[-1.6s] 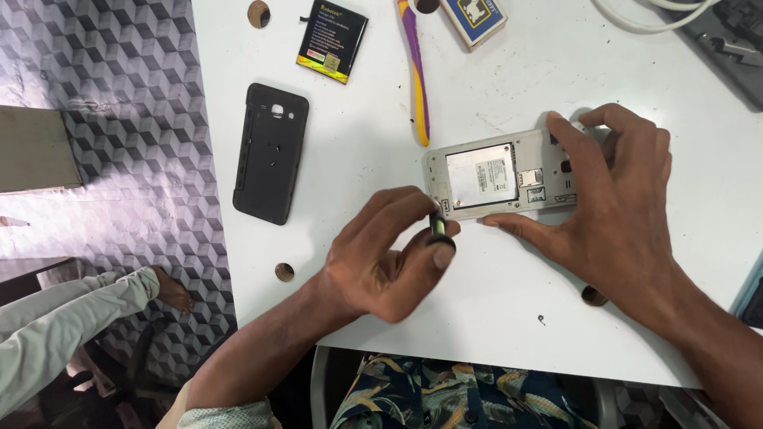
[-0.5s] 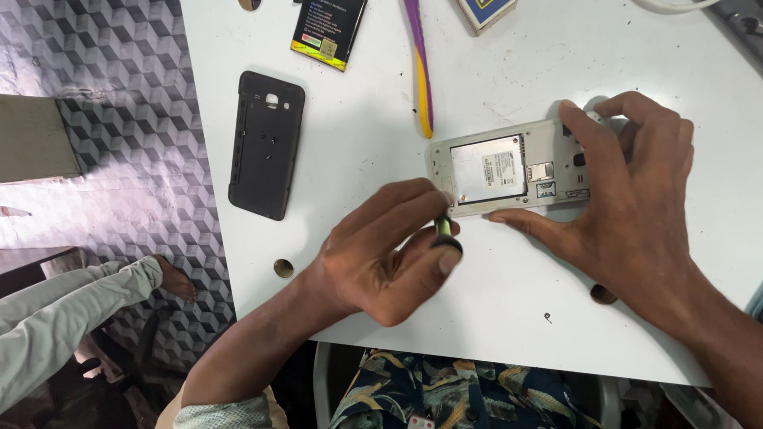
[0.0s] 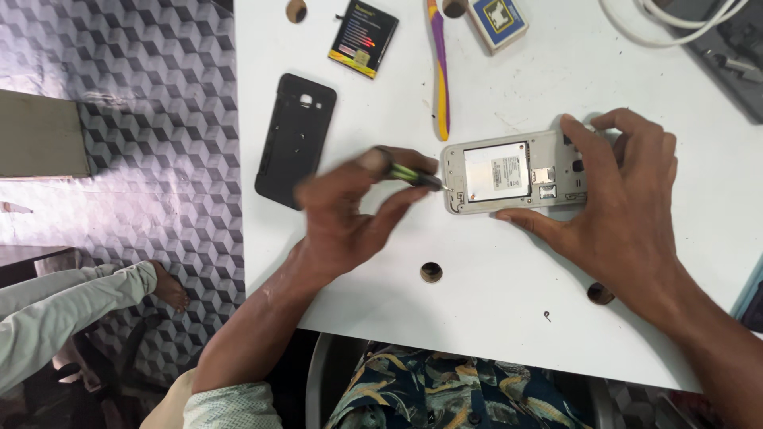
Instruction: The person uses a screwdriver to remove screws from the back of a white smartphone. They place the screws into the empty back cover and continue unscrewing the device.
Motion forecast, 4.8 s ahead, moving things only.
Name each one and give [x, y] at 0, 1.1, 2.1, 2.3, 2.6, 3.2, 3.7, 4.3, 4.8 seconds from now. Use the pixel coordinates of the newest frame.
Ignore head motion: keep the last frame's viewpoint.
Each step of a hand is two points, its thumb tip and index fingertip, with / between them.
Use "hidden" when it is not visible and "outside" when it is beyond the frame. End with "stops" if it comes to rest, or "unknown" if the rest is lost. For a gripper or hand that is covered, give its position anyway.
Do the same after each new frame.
green and black screwdriver: [409, 175] [192, 127] [194, 122] [190, 122] [267, 149] [405, 161] stops
tiny screw: hidden hidden hidden [262, 123] [351, 177] [459, 210] stops
left hand: [421, 189]/[400, 158] [208, 129]/[132, 121] [212, 128]/[133, 118] [207, 126]/[129, 122] [278, 155]/[200, 134] [413, 169]/[365, 118] stops
right hand: [506, 227]/[568, 125] [516, 214]/[573, 116] [517, 212]/[574, 118] [517, 214]/[574, 119] [501, 225]/[566, 129] [501, 232]/[560, 133] stops

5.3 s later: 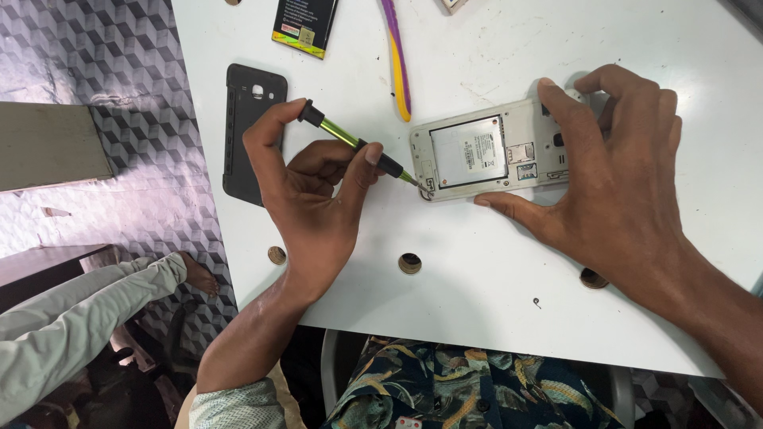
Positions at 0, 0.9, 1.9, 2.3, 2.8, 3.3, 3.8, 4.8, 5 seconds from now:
green and black screwdriver: [360, 145] [391, 206] [413, 215] [406, 206] [398, 207] [395, 204] [402, 212] [410, 214] [416, 216]
left hand: [373, 152]/[306, 110] [420, 214]/[380, 198] [421, 233]/[412, 231] [423, 219]/[405, 220] [417, 221]/[383, 210] [401, 214]/[383, 217] [424, 240]/[392, 229] [440, 219]/[412, 213] [423, 230]/[409, 226]
right hand: [492, 213]/[546, 94] [492, 214]/[549, 99] [491, 215]/[552, 99] [487, 213]/[559, 104] stops

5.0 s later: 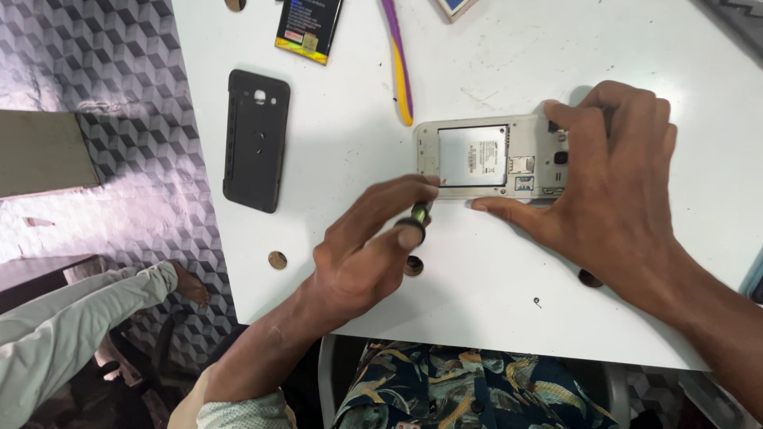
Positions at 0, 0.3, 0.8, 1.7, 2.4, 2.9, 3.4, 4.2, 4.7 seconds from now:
green and black screwdriver: [418, 216] [411, 216] [413, 219] [408, 205] [417, 217] [409, 223] [417, 230] [417, 236] [393, 207]
white smartphone with open back: [508, 157] [507, 157] [506, 155] [507, 157] [509, 156] [509, 157] [510, 156] [511, 158] [489, 142]
left hand: [424, 229]/[413, 225] [439, 221]/[412, 225] [441, 243]/[422, 240] [414, 217]/[397, 203] [425, 229]/[408, 229] [447, 228]/[426, 232] [427, 244]/[414, 199] [410, 258]/[405, 227] [405, 202]/[402, 173]

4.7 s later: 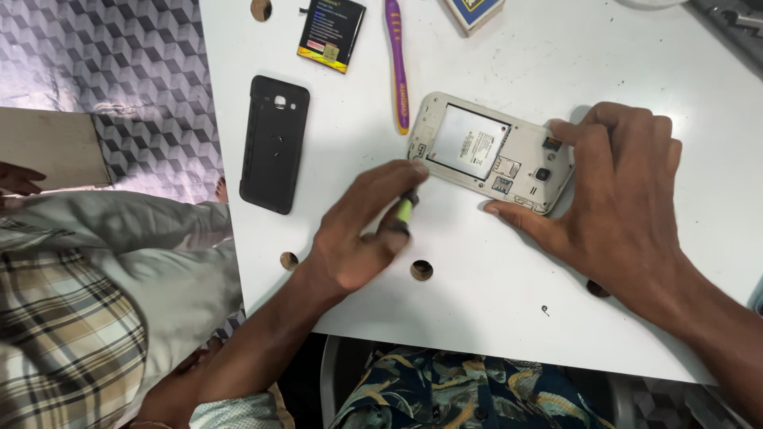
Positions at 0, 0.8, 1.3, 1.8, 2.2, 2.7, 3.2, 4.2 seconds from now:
green and black screwdriver: [404, 211] [157, 138] [178, 143] [186, 142] [189, 138] [187, 139] [301, 172] [397, 158]
white smartphone with open back: [495, 153] [495, 149] [494, 150] [497, 151] [500, 149] [494, 150] [487, 161] [482, 167]
tiny screw: hidden hidden hidden hidden hidden [270, 149] [388, 214] [472, 192]
left hand: [415, 207]/[415, 178] [181, 144]/[81, 137] [199, 145]/[114, 136] [206, 145]/[119, 131] [208, 143]/[124, 130] [204, 142]/[114, 136] [313, 179]/[228, 139] [411, 163]/[343, 119]
right hand: [496, 223]/[562, 129] [518, 202]/[570, 120] [515, 203]/[565, 117] [518, 203]/[566, 117] [518, 204]/[567, 122] [507, 206]/[557, 112] [499, 233]/[532, 134] [500, 251]/[533, 144]

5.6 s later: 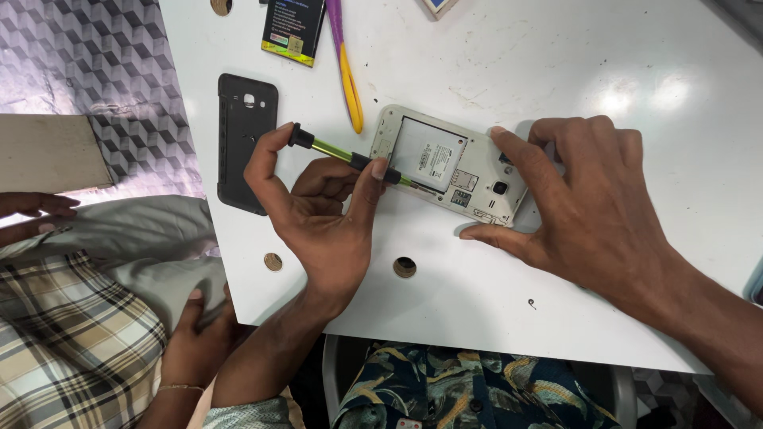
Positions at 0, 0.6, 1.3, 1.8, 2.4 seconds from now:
green and black screwdriver: [358, 161] [367, 190] [394, 227] [406, 219] [416, 209]
left hand: [376, 167]/[298, 135] [388, 189]/[308, 176] [423, 232]/[387, 226] [426, 222]/[409, 220] [439, 228]/[419, 213]

